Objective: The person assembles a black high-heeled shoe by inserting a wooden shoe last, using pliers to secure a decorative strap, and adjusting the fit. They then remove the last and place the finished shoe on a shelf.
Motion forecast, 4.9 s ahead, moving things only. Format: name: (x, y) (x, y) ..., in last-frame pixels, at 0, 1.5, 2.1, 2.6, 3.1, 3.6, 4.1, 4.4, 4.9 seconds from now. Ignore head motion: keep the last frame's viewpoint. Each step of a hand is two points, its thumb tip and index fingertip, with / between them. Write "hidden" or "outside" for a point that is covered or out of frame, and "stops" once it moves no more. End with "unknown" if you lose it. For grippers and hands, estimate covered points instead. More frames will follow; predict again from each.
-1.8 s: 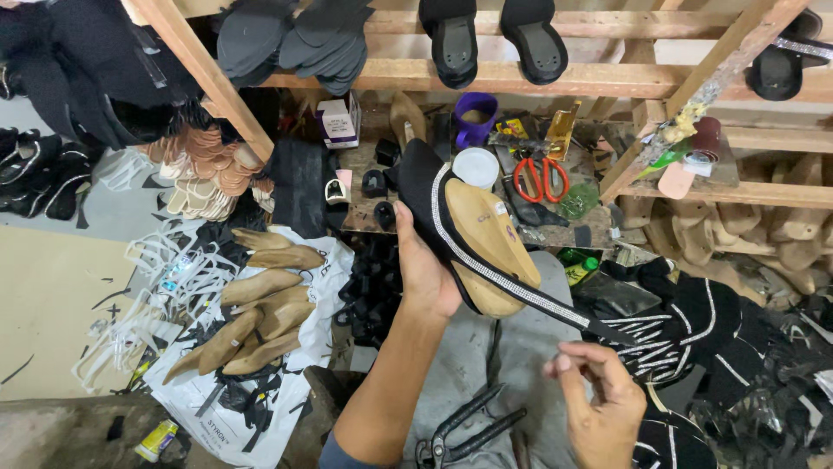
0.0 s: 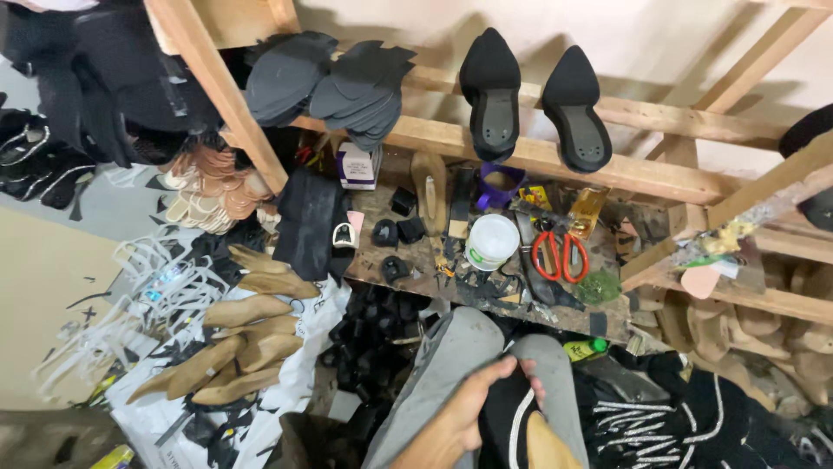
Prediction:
black pointed shoe with rhinestone strap: (510, 423) (450, 347) (467, 342) (452, 339) (463, 322) (444, 302) (475, 341) (455, 360) (376, 332)
wooden shoe last: (549, 446) hidden hidden hidden hidden hidden (520, 383) (505, 416) (526, 438)
black-handled pliers: hidden outside outside outside (649, 331) (621, 328) (616, 342) stops
left hand: (506, 357)/(531, 367) (462, 359)/(441, 322) (480, 350)/(459, 315) (459, 337)/(442, 309) (478, 326)/(463, 298) (450, 301)/(443, 285) (426, 325)/(455, 295) (408, 340)/(483, 335) (312, 315)/(391, 288)

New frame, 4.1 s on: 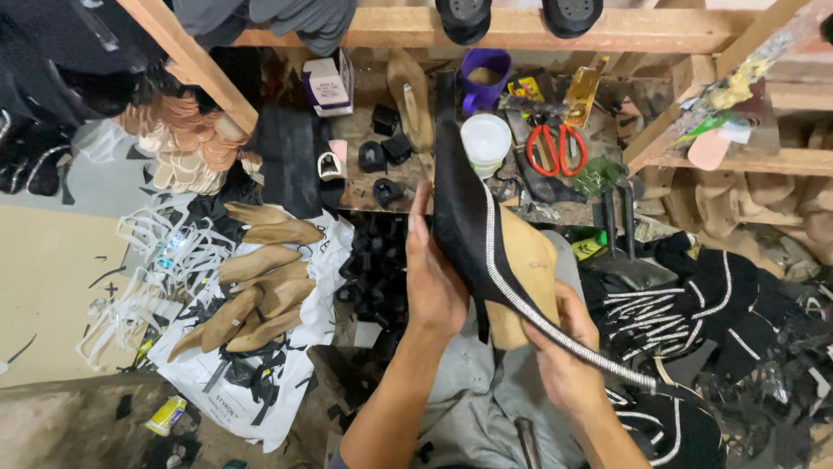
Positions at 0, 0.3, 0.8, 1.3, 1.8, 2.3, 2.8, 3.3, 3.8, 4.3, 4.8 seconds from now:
black pointed shoe with rhinestone strap: (471, 234) (452, 255) (367, 237) (435, 256) (432, 264) (430, 269) (398, 254) (388, 255) (397, 259) (398, 262) (408, 279)
wooden shoe last: (521, 267) (507, 298) (531, 316) (496, 257) (481, 261) (479, 268) (446, 251) (439, 252) (449, 254) (443, 254) (438, 265)
left hand: (417, 225)/(445, 193) (401, 242)/(478, 226) (297, 227)/(374, 191) (388, 242)/(440, 216) (411, 240)/(442, 216) (446, 239)/(448, 222) (410, 229)/(414, 212) (390, 227)/(409, 212) (401, 225)/(420, 211) (394, 227)/(411, 212) (394, 231)/(418, 218)
right hand: (527, 318)/(528, 277) (504, 342)/(528, 274) (542, 376)/(563, 314) (507, 316)/(539, 257) (493, 313)/(516, 261) (488, 310)/(506, 264) (529, 361)/(525, 354) (564, 365)/(561, 357) (578, 352)/(577, 344) (587, 375)/(590, 364) (588, 368)/(587, 364)

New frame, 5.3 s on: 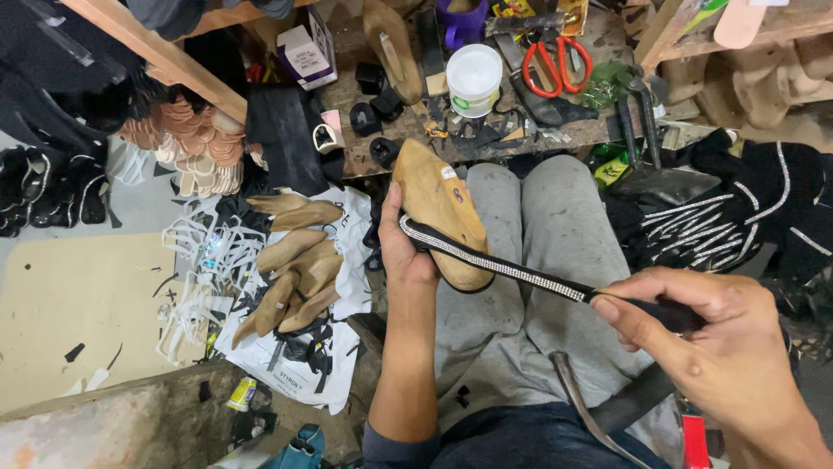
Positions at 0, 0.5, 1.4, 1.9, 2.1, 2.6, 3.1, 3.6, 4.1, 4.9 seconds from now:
black pointed shoe with rhinestone strap: (411, 229) (425, 263) (472, 226) (473, 232) (466, 234) (454, 244) (457, 256) (469, 260) (478, 256) (415, 231)
wooden shoe last: (440, 214) (464, 220) (453, 252) (442, 254) (435, 257) (437, 254) (432, 258) (448, 265) (447, 269) (468, 200)
left hand: (393, 184)/(430, 170) (409, 191)/(470, 165) (428, 224)/(477, 202) (437, 228)/(469, 196) (432, 231)/(459, 204) (427, 212)/(457, 183) (451, 241)/(488, 210) (467, 252)/(505, 230) (459, 248)/(485, 227) (399, 229)/(448, 188)
right hand: (604, 306)/(602, 294) (525, 260)/(520, 264) (498, 280)/(494, 278) (494, 288)/(491, 286) (492, 289)/(488, 292) (483, 302)/(484, 297) (477, 332)/(498, 223) (496, 324)/(490, 237) (502, 293)/(509, 233) (542, 313)/(531, 292)

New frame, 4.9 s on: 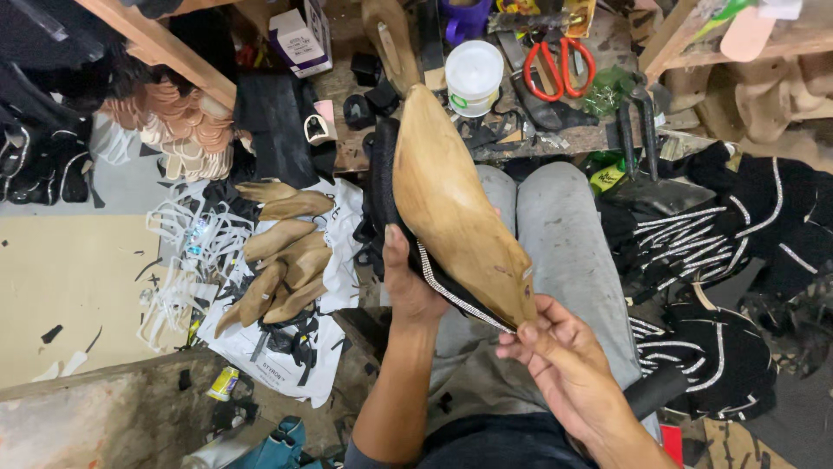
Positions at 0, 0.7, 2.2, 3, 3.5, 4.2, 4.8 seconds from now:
black pointed shoe with rhinestone strap: (404, 234) (432, 251) (435, 194) (449, 200) (456, 183) (445, 182) (443, 181)
wooden shoe last: (458, 208) (469, 231) (502, 355) stops
left hand: (386, 233)/(440, 192) (413, 213)/(438, 189) (352, 184)/(455, 152) (366, 185)/(468, 167) (431, 250)/(490, 219) (413, 215)/(438, 188) (423, 214)/(457, 191)
right hand: (529, 325)/(518, 302) (502, 323)/(546, 311) (527, 314)/(539, 249) (502, 297)/(488, 277) (510, 287)/(494, 254) (529, 260)/(511, 261) (496, 278)/(504, 209)

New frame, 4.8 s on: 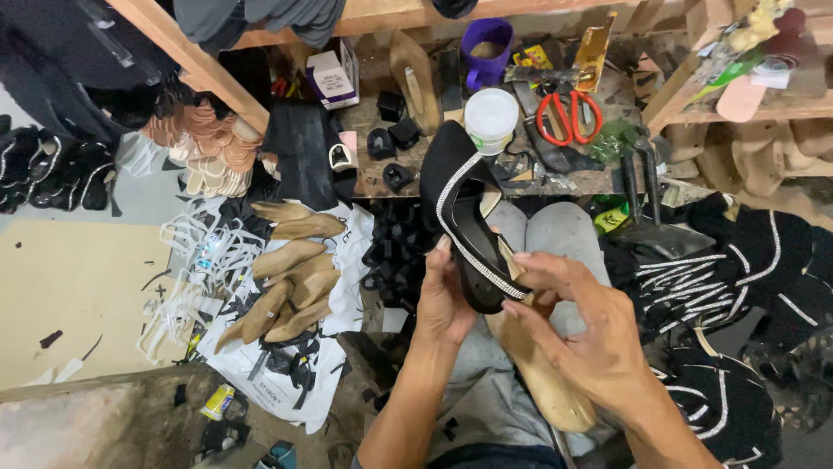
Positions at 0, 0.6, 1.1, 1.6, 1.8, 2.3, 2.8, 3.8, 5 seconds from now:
black pointed shoe with rhinestone strap: (463, 215) (441, 206) (515, 167) (495, 195) (498, 203) (490, 195) (441, 220) (478, 205) (507, 228)
left hand: (442, 244)/(473, 224) (422, 229)/(440, 207) (481, 244)/(496, 233) (507, 242)/(515, 226) (513, 260)/(517, 255) (470, 240)/(488, 212) (408, 224)/(474, 199) (444, 282)/(488, 237) (459, 254)/(482, 225)
right hand: (510, 308)/(521, 244) (510, 305)/(510, 278) (555, 274)/(539, 257) (534, 276)/(528, 258) (552, 264)/(549, 262) (533, 269)/(545, 247) (515, 311)/(519, 292) (509, 316)/(519, 288) (494, 272)/(504, 272)

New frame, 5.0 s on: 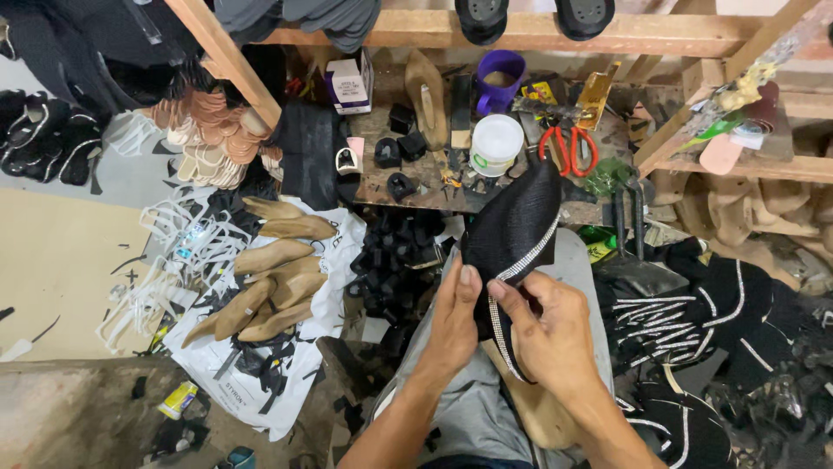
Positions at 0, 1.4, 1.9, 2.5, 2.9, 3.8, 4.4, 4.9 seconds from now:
black pointed shoe with rhinestone strap: (510, 248) (446, 264) (408, 406) (472, 295) (431, 252) (472, 228) (453, 225) (445, 231)
left hand: (463, 267)/(484, 243) (370, 211)/(447, 191) (416, 240)/(471, 236) (400, 300)/(464, 240) (366, 217)/(445, 200) (443, 285)/(493, 265) (423, 254)/(468, 245) (417, 253)/(450, 240)
right hand: (495, 288)/(503, 290) (545, 330)/(539, 300) (459, 413)/(431, 364) (504, 320)/(520, 253) (526, 330)/(532, 280) (499, 340)/(483, 333) (495, 336)/(474, 322) (509, 328)/(498, 307)

